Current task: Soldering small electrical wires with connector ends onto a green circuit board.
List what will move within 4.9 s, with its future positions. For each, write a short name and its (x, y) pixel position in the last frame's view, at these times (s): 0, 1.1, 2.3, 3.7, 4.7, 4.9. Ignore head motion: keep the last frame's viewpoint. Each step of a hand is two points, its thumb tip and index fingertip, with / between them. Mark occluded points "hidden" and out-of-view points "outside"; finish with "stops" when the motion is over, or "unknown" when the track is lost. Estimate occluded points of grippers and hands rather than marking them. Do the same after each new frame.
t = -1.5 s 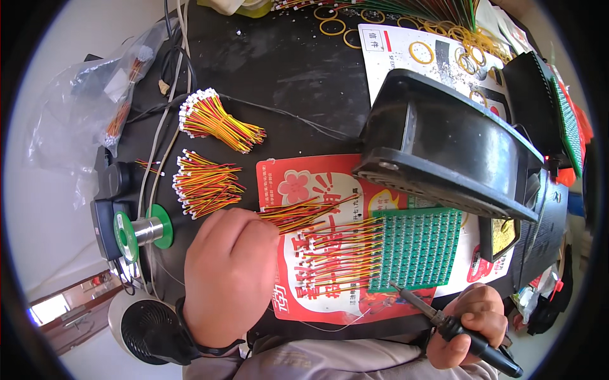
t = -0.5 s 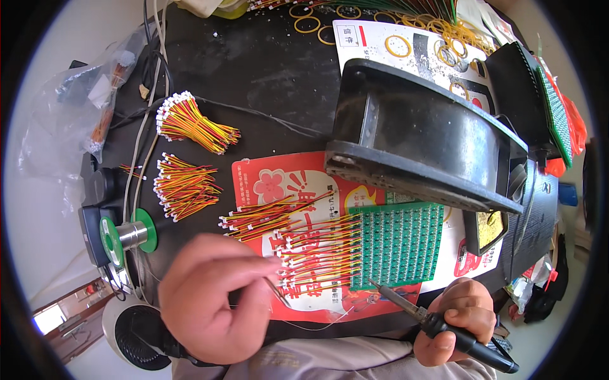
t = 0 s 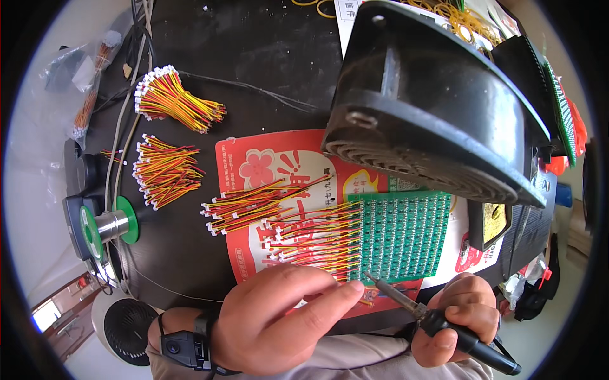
red, yellow and black connector wire: (319, 295) (341, 272) stops
left hand: (323, 292)/(341, 288) (330, 298)/(347, 275) (332, 292)/(344, 279) (329, 292)/(341, 279) (331, 298)/(343, 277) (334, 299)/(347, 277)
right hand: (431, 338)/(452, 308) (421, 337)/(445, 307) (412, 334)/(431, 310) (413, 332)/(429, 312) (424, 338)/(439, 314) (435, 339)/(452, 314)

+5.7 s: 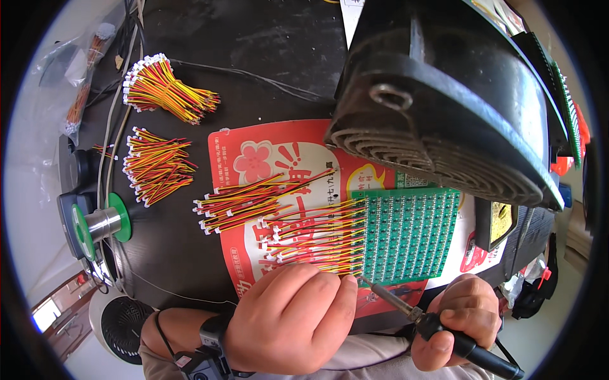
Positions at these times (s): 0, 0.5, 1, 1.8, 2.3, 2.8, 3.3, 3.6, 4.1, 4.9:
black-handled soldering iron: (428, 325) (432, 331) (471, 332) (538, 265) (457, 344) (447, 342) (445, 333) (440, 335) (437, 337) (427, 330)
red, yellow and black connector wire: (344, 274) (344, 274) (329, 271) (323, 278) (323, 278) (323, 278) (323, 278) (323, 278) (323, 278) hidden
red, yellow and black connector wire: hidden hidden hidden (243, 222) (248, 225) (299, 314) (329, 324) (338, 319) (344, 292) (347, 277)
left hand: (331, 295)/(346, 277) (336, 296)/(348, 277) (331, 288)/(341, 277) (217, 240)/(216, 228) (213, 244)/(212, 235) (231, 283)/(247, 276) (314, 297)/(328, 300) (306, 301)/(327, 303) (338, 301)/(357, 296) (334, 298)/(350, 280)
right hand: (427, 340)/(448, 311) (426, 344)/(449, 317) (478, 360)/(493, 318) (521, 309)/(545, 274) (417, 375)/(447, 365) outside/(463, 336) (439, 372)/(467, 319) (436, 371)/(459, 323) (431, 357)/(451, 326) (418, 349)/(441, 320)

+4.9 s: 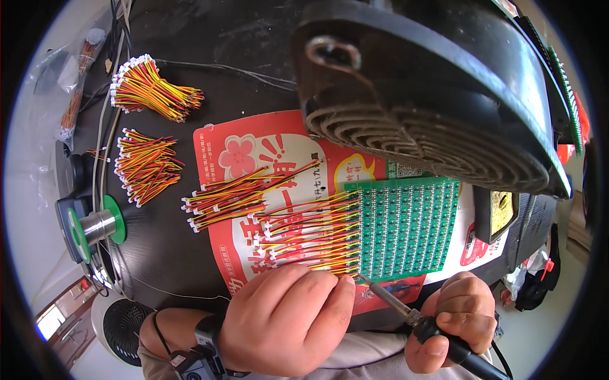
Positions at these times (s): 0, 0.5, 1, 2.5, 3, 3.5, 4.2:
right hand: (417, 349)/(441, 319) (409, 340)/(429, 320) (408, 341)/(428, 320) (412, 338)/(428, 320) (409, 340)/(427, 320) (414, 341)/(437, 322) (412, 343)/(431, 323)

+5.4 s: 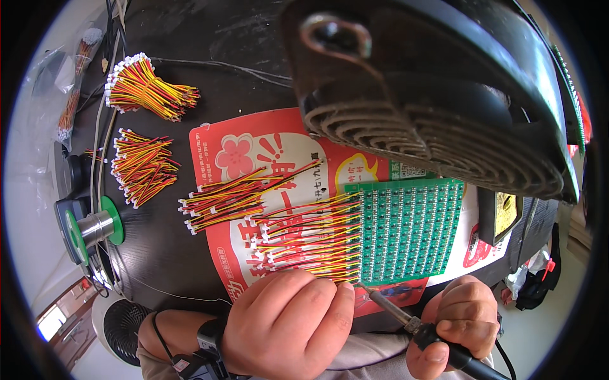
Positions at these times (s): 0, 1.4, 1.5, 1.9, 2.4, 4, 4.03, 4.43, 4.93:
black-handled soldering iron: (426, 335) (464, 345) (513, 333) (548, 246) (544, 239) (536, 256) (537, 257) (544, 276) (547, 272)
green circuit board panel: (405, 232) (405, 232) (405, 232) (405, 232) (405, 232) (405, 232) (405, 232) (382, 256) (384, 260)
red, yellow and black connector wire: (339, 281) (330, 277) (328, 277) (323, 281) (297, 312) (297, 312) (297, 312) hidden hidden
red, yellow and black connector wire: hidden hidden hidden hidden (233, 224) (228, 213) (231, 213) (323, 255) (356, 278)
left hand: (332, 294)/(349, 283) (327, 297)/(341, 285) (325, 299)/(339, 288) (319, 309)/(327, 304) (209, 237)/(206, 229) (195, 222)/(191, 224) (196, 228)/(194, 227) (299, 274)/(322, 264) (317, 272)/(338, 253)
right hand: (413, 345)/(430, 327) (458, 376)/(484, 333) (501, 365)/(530, 322) (521, 244)/(555, 238) (525, 267)/(553, 238) (514, 298)/(544, 263) (515, 298)/(545, 265) (521, 299)/(555, 282) (531, 319)/(560, 265)

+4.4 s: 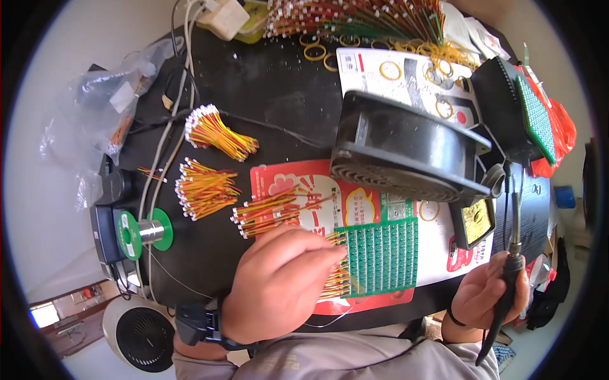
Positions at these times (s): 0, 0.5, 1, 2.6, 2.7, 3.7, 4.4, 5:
black-handled soldering iron: (514, 264) (522, 264) (534, 289) (450, 297) (448, 296) (437, 297) (423, 295) (430, 287)
green circuit board panel: (380, 257) (384, 263) (384, 267) stops
red, yellow and black connector wire: (338, 249) (360, 268) (360, 267) (352, 263) (351, 263) (351, 259) (354, 256) (359, 257)
left hand: (321, 263)/(337, 253) (334, 266)/(347, 248) (333, 261)/(348, 246) (329, 254)/(347, 249) (329, 255)/(348, 249) (338, 253)/(348, 249) (335, 255)/(348, 248) (337, 265)/(353, 257)
right hand: (496, 285)/(526, 268) (512, 303)/(536, 257) (528, 335)/(543, 277) (453, 308)/(466, 284) (451, 307)/(465, 284) (432, 310)/(450, 286) (404, 310)/(435, 281) (418, 300)/(444, 276)

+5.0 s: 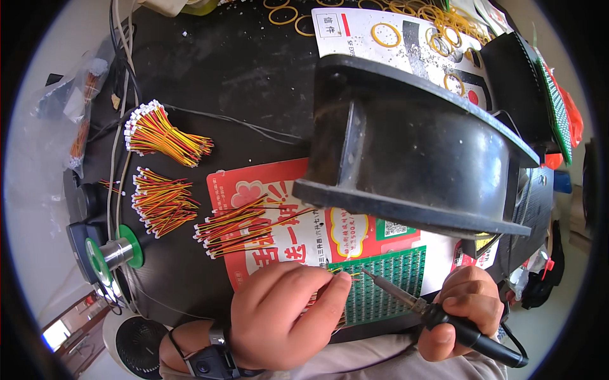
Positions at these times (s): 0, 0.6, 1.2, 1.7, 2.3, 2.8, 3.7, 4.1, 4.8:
black-handled soldering iron: (434, 316) (424, 315) (419, 315) (425, 313) (420, 314) (412, 311) (429, 317) (421, 313) (417, 313)
red, yellow and black connector wire: (348, 275) (345, 270) (344, 270) (344, 268) (332, 272) stops
left hand: (322, 283)/(342, 278) (316, 285)/(340, 269) (326, 287)/(337, 275) (323, 270)/(330, 264) (318, 263)/(322, 261) (313, 262)/(314, 258) stops
right hand: (421, 334)/(451, 300) (405, 335)/(441, 300) (391, 339)/(437, 300) (410, 341)/(436, 302) (399, 336)/(438, 300) (390, 334)/(434, 298) (414, 343)/(438, 303) (402, 337)/(436, 300) (397, 337)/(432, 299)

